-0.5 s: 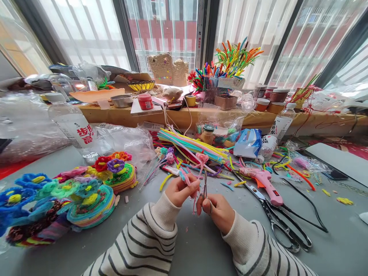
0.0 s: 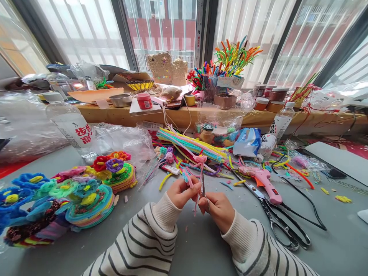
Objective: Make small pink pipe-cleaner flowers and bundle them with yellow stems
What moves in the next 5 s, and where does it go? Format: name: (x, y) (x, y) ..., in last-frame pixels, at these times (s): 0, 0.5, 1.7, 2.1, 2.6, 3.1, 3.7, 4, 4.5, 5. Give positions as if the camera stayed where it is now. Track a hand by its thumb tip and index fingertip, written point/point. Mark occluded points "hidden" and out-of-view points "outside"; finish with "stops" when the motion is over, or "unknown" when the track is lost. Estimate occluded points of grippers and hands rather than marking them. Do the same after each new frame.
left hand: (203, 185)/(197, 195) (200, 181)/(196, 187) (203, 185)/(198, 193) (202, 182)/(196, 185) (201, 182)/(195, 186) (202, 181)/(196, 184) (200, 180)/(195, 183) (197, 177)/(194, 179) (198, 177)/(199, 183) (203, 183)/(197, 185)

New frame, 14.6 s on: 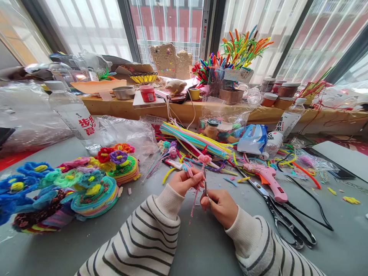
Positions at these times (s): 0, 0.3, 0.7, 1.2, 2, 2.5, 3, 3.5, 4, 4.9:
pink pipe-cleaner flower: (202, 170) (201, 169) (202, 170) (197, 167) (192, 160) (194, 162) (186, 158) (183, 158) (195, 163) (195, 165)
small metal scissors: (206, 192) (206, 191) (205, 192) (208, 189) (211, 187) (202, 205) (201, 200) (207, 197) (203, 204) (203, 201)
left hand: (204, 175)/(203, 180) (203, 175)/(201, 180) (204, 176)/(201, 180) (202, 173)/(200, 176) (195, 167)/(193, 170) (198, 170)/(197, 170) (193, 165)/(191, 164) (192, 163)/(189, 164) (200, 170)/(197, 173) (202, 173)/(196, 176)
right hand: (202, 198)/(204, 212) (200, 194)/(207, 213) (201, 199)/(203, 215) (202, 192)/(205, 212) (216, 197)/(192, 217) (210, 223)/(193, 244) (197, 213)/(201, 236) (207, 207)/(202, 234) (205, 219)/(201, 238) (207, 219)/(201, 238)

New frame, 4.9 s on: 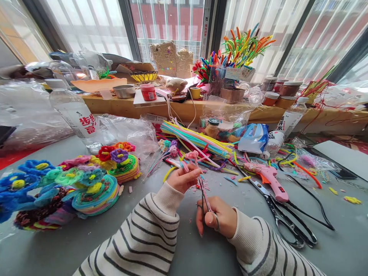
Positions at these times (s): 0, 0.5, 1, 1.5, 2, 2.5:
pink pipe-cleaner flower: (196, 164) (191, 160) (188, 155) (187, 158) (188, 159) (184, 158)
small metal scissors: (204, 200) (205, 200) (214, 190) (204, 202) stops
left hand: (202, 171)/(197, 174) (198, 168)/(194, 169) (195, 162)/(190, 164) (197, 164)/(190, 165) (198, 165)/(191, 167) (195, 163)/(189, 165)
right hand: (208, 217)/(201, 237) (198, 208)/(208, 232) (208, 196)/(202, 219) (204, 219)/(198, 234) (197, 221)/(201, 241) (200, 215)/(203, 242)

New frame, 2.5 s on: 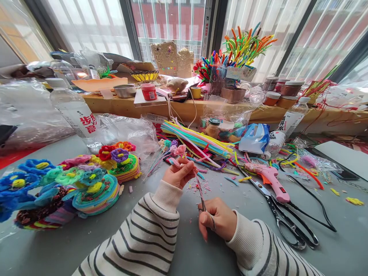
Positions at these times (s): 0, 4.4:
pink pipe-cleaner flower: (185, 158) (195, 157)
small metal scissors: (203, 204) (200, 181)

